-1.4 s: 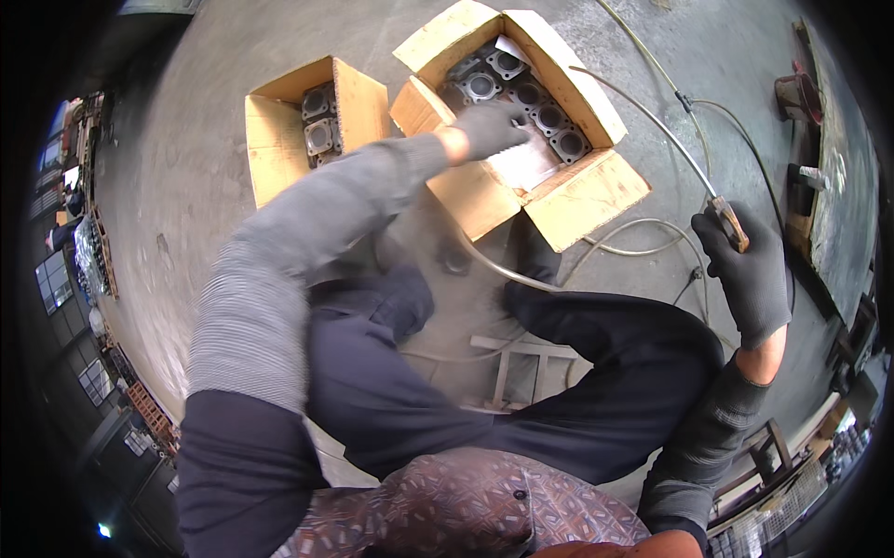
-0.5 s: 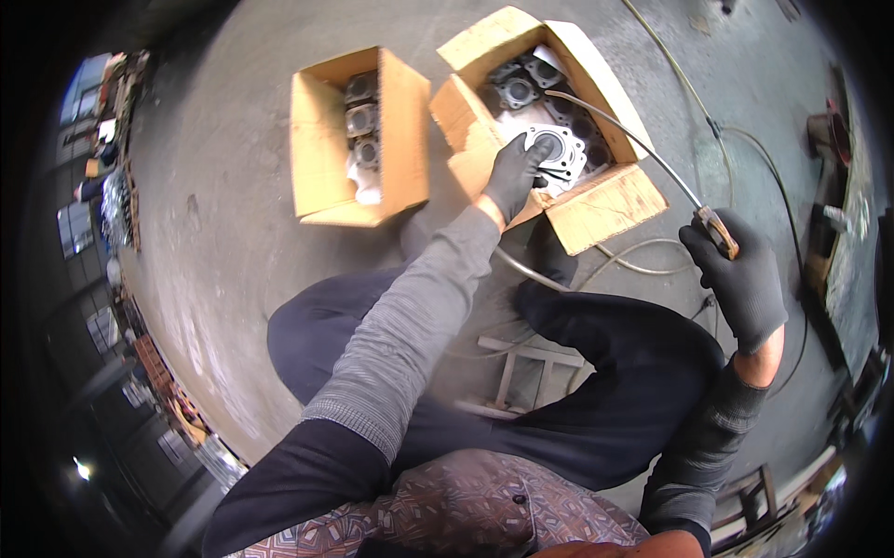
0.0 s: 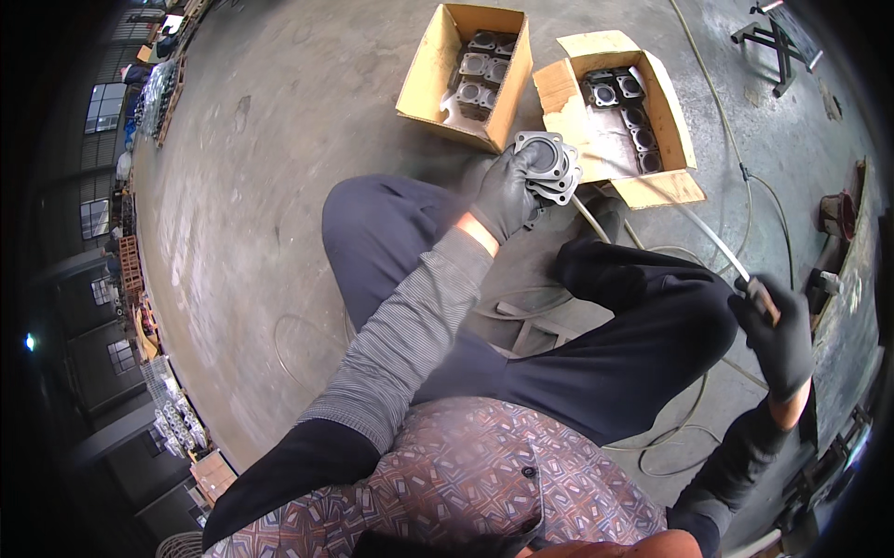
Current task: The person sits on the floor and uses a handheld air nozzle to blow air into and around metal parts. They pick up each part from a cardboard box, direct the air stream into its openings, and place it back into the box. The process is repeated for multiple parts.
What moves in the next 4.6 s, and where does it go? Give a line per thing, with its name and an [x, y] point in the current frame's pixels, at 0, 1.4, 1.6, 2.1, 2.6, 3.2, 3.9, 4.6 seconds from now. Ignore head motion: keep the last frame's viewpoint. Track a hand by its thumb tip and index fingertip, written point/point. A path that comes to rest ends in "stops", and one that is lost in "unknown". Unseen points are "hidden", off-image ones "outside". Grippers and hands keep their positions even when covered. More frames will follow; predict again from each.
air blow gun with long metal nozzle: [750, 283] [700, 285] [741, 240] [703, 171] [715, 172] [716, 167] [711, 163] [711, 186]
cast metal cylinder part: [546, 166] [470, 160] [446, 132] [467, 117] [477, 132] [482, 142] [495, 150] hidden
left hand: [535, 146]/[554, 141] [455, 147]/[480, 138] [437, 118]/[454, 108] [469, 115]/[474, 105] [471, 140]/[475, 138] [468, 148]/[479, 148] [482, 143]/[486, 144] [473, 152]/[476, 152]
right hand: [738, 309]/[746, 300] [700, 303]/[702, 285] [723, 262]/[726, 245] [689, 187]/[689, 174] [700, 186]/[697, 172] [702, 181]/[698, 170] [694, 176]/[692, 167] [696, 202]/[698, 192]

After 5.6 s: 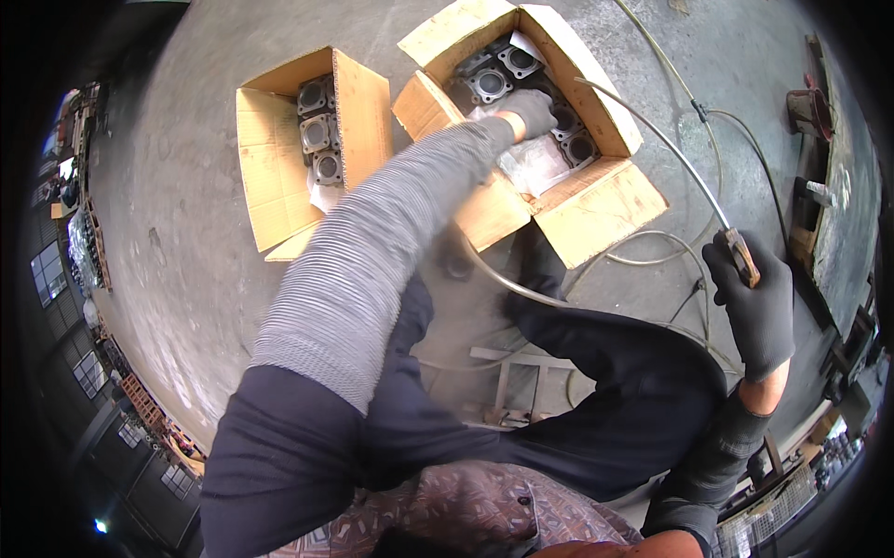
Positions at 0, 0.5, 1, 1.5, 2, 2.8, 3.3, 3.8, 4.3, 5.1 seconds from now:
air blow gun with long metal nozzle: [731, 234] [734, 249] [731, 246] [734, 245] [735, 244] [759, 473] [719, 502] [716, 485] [798, 337] [677, 219]
cast metal cylinder part: [563, 120] [563, 120] [563, 120] [563, 120] [556, 125] [480, 352] [437, 382] [417, 370] [202, 289] [385, 193]
left hand: [554, 122]/[546, 111] [556, 121]/[555, 115] [543, 128]/[550, 118] [565, 130]/[565, 128] [543, 151]/[567, 138] [492, 332]/[502, 265] [435, 347]/[445, 302] [390, 329]/[417, 304] [218, 246]/[212, 218] [372, 200]/[378, 195]
right hand: [713, 255]/[720, 247] [713, 264]/[721, 250] [708, 268]/[715, 253] [712, 263]/[714, 250] [712, 263]/[714, 249] [738, 485]/[753, 464] [698, 509]/[715, 494] [690, 494]/[702, 481] [762, 355]/[778, 315] [656, 244]/[652, 205]

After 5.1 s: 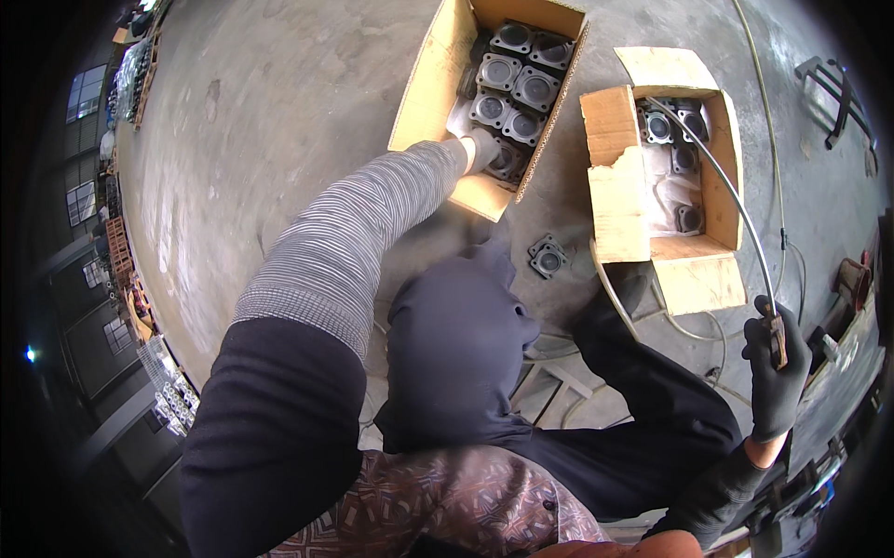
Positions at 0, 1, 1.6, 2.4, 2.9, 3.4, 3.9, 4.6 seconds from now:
air blow gun with long metal nozzle: [774, 319] [773, 328] [775, 325] [774, 325] [773, 323] [773, 328] [767, 337] [756, 346]
square metal cover plate: [489, 107] [489, 107] [493, 109] [489, 111] [492, 108] [493, 108] [486, 139] [547, 239]
left hand: [484, 158]/[489, 157] [517, 114]/[505, 102] [515, 117]/[504, 106] [480, 116]/[469, 99] [520, 124]/[505, 110] [511, 116]/[500, 104] [458, 124]/[469, 109] [553, 234]/[552, 219]
right hand: [755, 329]/[762, 302] [751, 340]/[758, 310] [754, 337]/[761, 307] [751, 338]/[757, 308] [751, 338]/[757, 306] [752, 340]/[759, 310] [747, 349]/[755, 318] [737, 366]/[746, 341]

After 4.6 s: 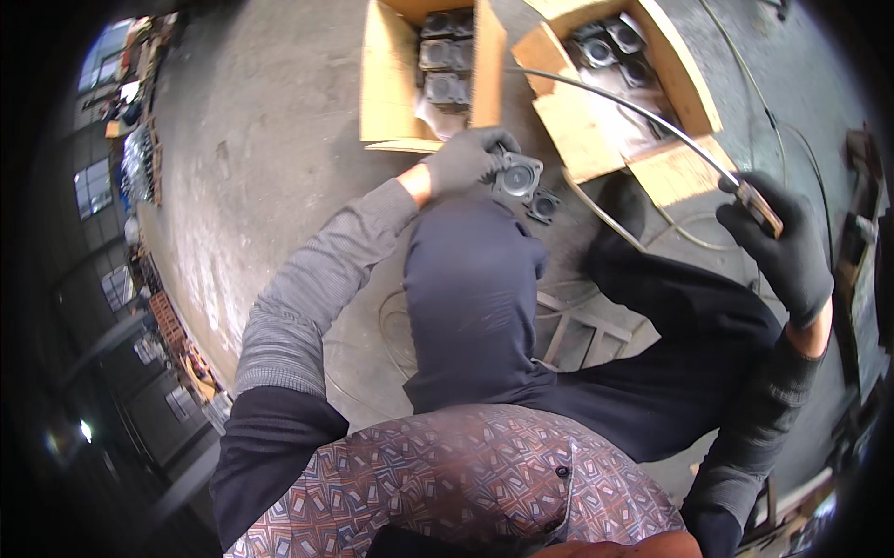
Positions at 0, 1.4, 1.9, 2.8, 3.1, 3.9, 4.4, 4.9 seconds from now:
air blow gun with long metal nozzle: [742, 188] [792, 167] [800, 180] [734, 423] [773, 451] [714, 453] [696, 472] [758, 478]
cast metal cylinder part: [662, 126] [666, 127] [655, 112] [585, 235] [580, 249] [553, 250] [496, 277] [550, 289]
left hand: [516, 166]/[515, 157] [665, 128]/[661, 117] [658, 114]/[659, 104] [565, 192]/[594, 195] [554, 202]/[592, 204] [516, 210]/[558, 204] [473, 225]/[518, 256] [525, 248]/[564, 252]
right hand: [731, 217]/[730, 188] [774, 181]/[776, 155] [784, 196]/[788, 189] [727, 438]/[739, 421] [750, 456]/[765, 446] [694, 462]/[708, 450] [685, 481]/[699, 466] [714, 473]/[738, 453]

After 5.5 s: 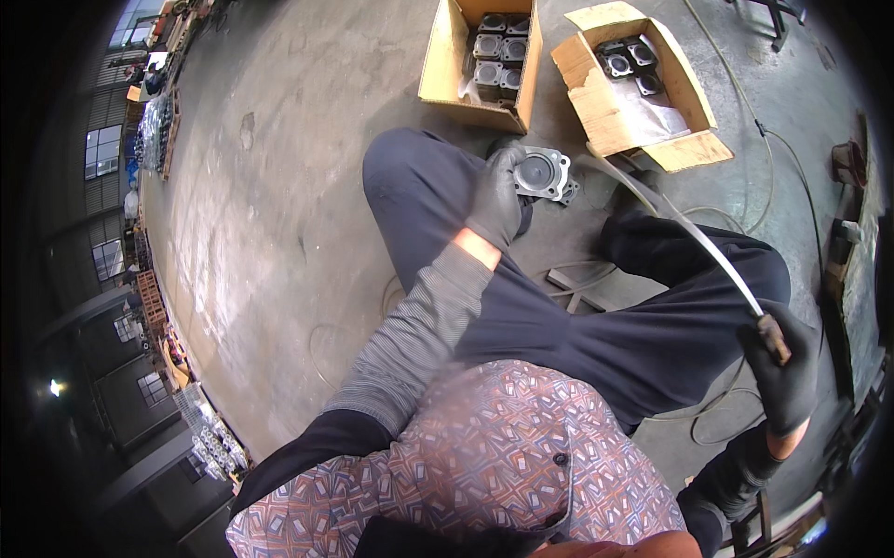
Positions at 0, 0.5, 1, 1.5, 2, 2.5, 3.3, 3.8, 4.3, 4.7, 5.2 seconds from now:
air blow gun with long metal nozzle: [764, 321] [715, 295] [775, 215] [704, 79] [712, 103] [721, 107] [725, 119] [727, 120] [724, 121] [723, 126] [735, 126]
cast metal cylinder part: [541, 173] [534, 171] [536, 163] [530, 154] [553, 198] [563, 185] stops
left hand: [518, 153]/[534, 151] [509, 153]/[529, 149] [516, 139]/[539, 140] [528, 134]/[534, 142] [544, 209]/[539, 205] [462, 66]/[467, 63] [506, 85]/[502, 78] [495, 77]/[495, 71] [504, 95]/[496, 75] [499, 99]/[492, 81] [497, 81]/[492, 73]
right hand: [740, 342]/[746, 317] [709, 318]/[713, 294] [756, 231]/[763, 203] [694, 99]/[694, 81] [702, 116]/[705, 103] [710, 126]/[712, 110] [715, 134]/[711, 119] [717, 135]/[711, 120] [716, 136]/[710, 121] [716, 140]/[711, 126] [726, 143]/[725, 125]

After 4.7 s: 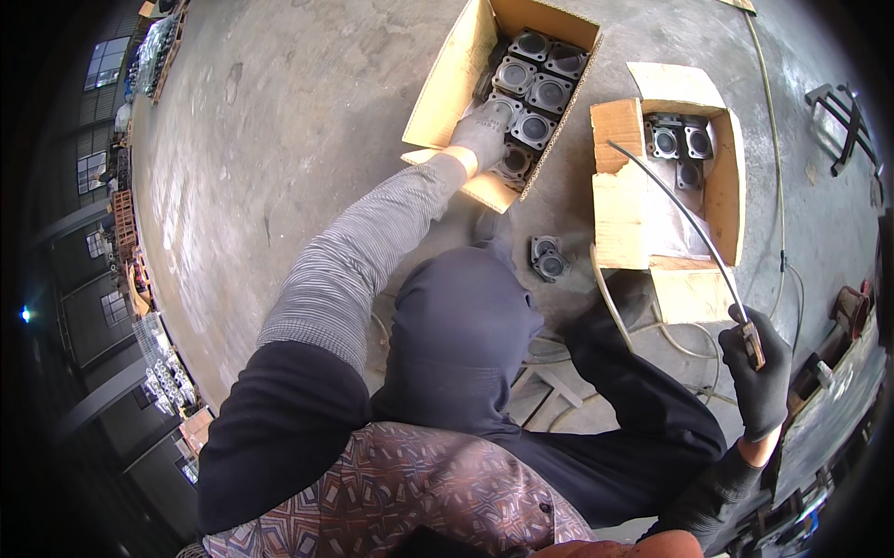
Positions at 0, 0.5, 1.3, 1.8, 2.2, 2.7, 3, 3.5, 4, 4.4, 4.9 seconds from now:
air blow gun with long metal nozzle: [747, 326] [759, 333] [802, 337] [801, 340] [801, 339] [800, 344] [773, 380] [726, 476] [680, 500] [742, 476] [752, 345]
cast metal cylinder part: [697, 141] [697, 141] [697, 141] [697, 141] [699, 140] [703, 159] [662, 197] [556, 262] [531, 352] [463, 276] [476, 133]
left hand: [508, 143]/[507, 115] [513, 120]/[510, 106] [680, 184]/[670, 168] [683, 143]/[663, 136] [697, 141]/[681, 124] [691, 153]/[690, 130] [639, 156]/[648, 145] [542, 213]/[555, 193] [517, 280]/[553, 261] [459, 204]/[479, 165] [471, 140]/[483, 131]
right hand: [730, 339]/[735, 315] [738, 348]/[750, 323] [782, 337]/[790, 322] [780, 340]/[791, 322] [779, 341]/[790, 321] [782, 351]/[787, 339] [753, 399]/[760, 391] [699, 486]/[712, 475] [680, 511]/[690, 500] [721, 481]/[733, 466] [731, 359]/[743, 340]

